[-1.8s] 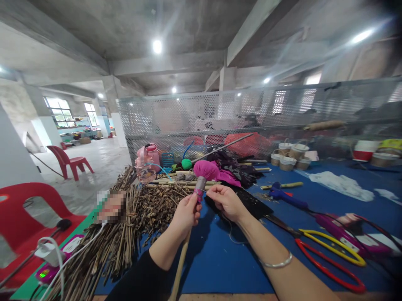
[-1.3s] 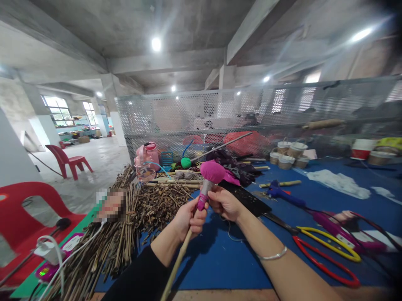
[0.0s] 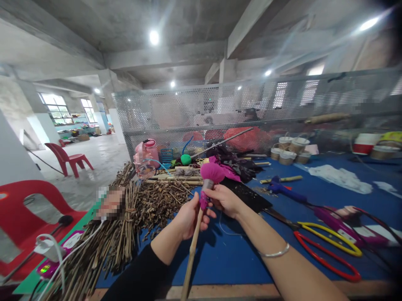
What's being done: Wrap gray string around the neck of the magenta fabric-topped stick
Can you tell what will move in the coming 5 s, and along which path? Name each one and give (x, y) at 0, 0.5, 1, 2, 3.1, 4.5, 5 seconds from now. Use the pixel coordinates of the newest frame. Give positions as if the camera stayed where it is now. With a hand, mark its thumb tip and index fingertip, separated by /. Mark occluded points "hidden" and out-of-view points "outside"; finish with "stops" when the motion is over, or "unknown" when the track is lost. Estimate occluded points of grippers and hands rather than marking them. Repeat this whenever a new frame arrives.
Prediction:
left hand: (201, 192)/(211, 205) (199, 188)/(201, 199) (201, 189)/(204, 202) (202, 192)/(205, 201) (195, 187)/(193, 186) (205, 195)/(201, 197) (201, 194)/(210, 203)
right hand: (204, 190)/(207, 195) (204, 187)/(202, 186) (198, 192)/(202, 194) (202, 191)/(204, 194) (201, 189)/(207, 195) (207, 189)/(213, 194) (207, 191)/(205, 193)

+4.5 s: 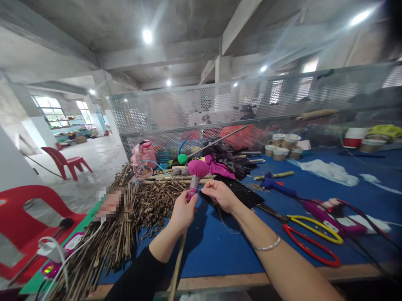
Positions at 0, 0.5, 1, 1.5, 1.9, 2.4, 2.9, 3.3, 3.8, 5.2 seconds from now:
left hand: (200, 193)/(196, 196) (196, 193)/(204, 201) (203, 198)/(201, 192) (197, 190)/(194, 189) (197, 193)/(205, 198) (193, 187)/(192, 197) (194, 190)/(199, 197) (197, 189)/(194, 195) (196, 187)/(194, 195) (196, 192)/(192, 188)
right hand: (200, 188)/(207, 192) (200, 190)/(200, 191) (199, 186)/(203, 191) (201, 186)/(205, 189) (201, 186)/(201, 189) (197, 188)/(201, 191) (199, 186)/(199, 186) (196, 185)/(199, 191) (199, 185)/(203, 189) (198, 186)/(207, 191)

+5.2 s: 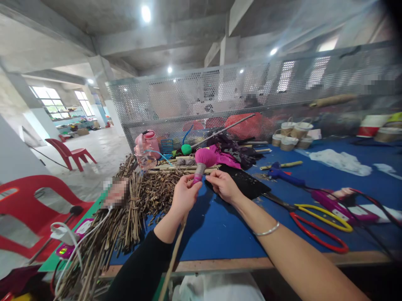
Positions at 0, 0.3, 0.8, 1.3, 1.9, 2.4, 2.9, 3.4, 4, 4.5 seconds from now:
wooden stick with magenta fabric head: (192, 195) (197, 199) (195, 200) (193, 195) (198, 202) (194, 199) (192, 196) (196, 202) (176, 192) (176, 195)
ball of gray string: (190, 161) (190, 161) (190, 161) (190, 161) (190, 161) (190, 161) (190, 161) (190, 161) (212, 161) (208, 184)
left hand: (203, 181)/(198, 177) (202, 179)/(206, 183) (207, 186)/(202, 184) (201, 177)/(198, 182) (200, 181)/(209, 190) (204, 182)/(199, 179) (203, 179)/(199, 178) (202, 180)/(204, 189) (178, 169)/(183, 176) (178, 169)/(183, 176)
right hand: (205, 175)/(213, 181) (205, 175)/(206, 177) (200, 177)/(204, 183) (206, 175)/(210, 180) (205, 179)/(206, 183) (202, 177)/(207, 182) (203, 176)/(209, 181) (200, 181)/(203, 186) (239, 131)/(235, 137) (214, 167)/(212, 165)

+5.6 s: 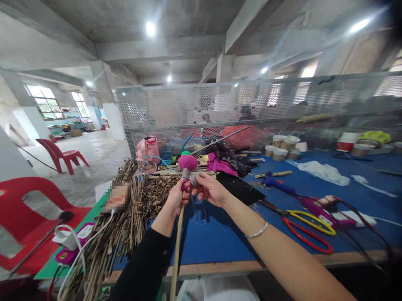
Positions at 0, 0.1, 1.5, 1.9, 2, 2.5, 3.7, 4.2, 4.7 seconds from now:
ball of gray string: (195, 180) (197, 179) (295, 190) (279, 178) (261, 179) (203, 185) (279, 180) (204, 195) (205, 200)
right hand: (197, 176)/(195, 178) (197, 178)/(198, 177) (288, 175)/(283, 186) (273, 166)/(274, 171) (248, 172)/(252, 178) (197, 184)/(199, 179) (284, 171)/(279, 173) (202, 187)/(200, 190) (202, 191)/(200, 196)

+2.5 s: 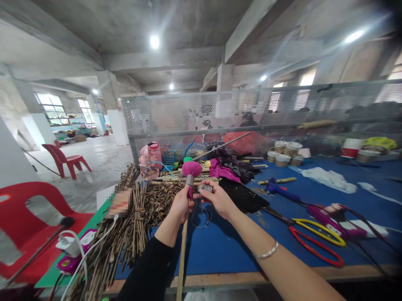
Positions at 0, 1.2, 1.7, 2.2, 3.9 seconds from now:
ball of gray string: (206, 191) (282, 188) (207, 203) (208, 208) hidden
left hand: (189, 184)/(195, 190) (185, 183)/(187, 191) (191, 184)/(195, 193) (194, 186)/(197, 198) (188, 185)/(189, 193)
right hand: (200, 190)/(201, 185) (287, 178)/(281, 180) (205, 193)/(202, 197) (204, 197)/(203, 202) unknown

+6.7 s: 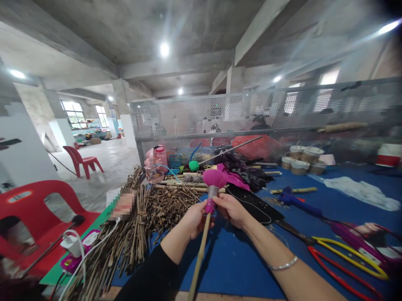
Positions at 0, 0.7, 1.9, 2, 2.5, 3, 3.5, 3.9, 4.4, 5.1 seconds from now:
left hand: (207, 195)/(213, 206) (209, 196)/(205, 201) (207, 195)/(205, 200) (206, 196)/(208, 201) (214, 201)/(210, 205) (209, 196)/(205, 200) (209, 199)/(216, 206) (210, 197)/(206, 201) (208, 196)/(205, 201) (209, 201)/(217, 208)

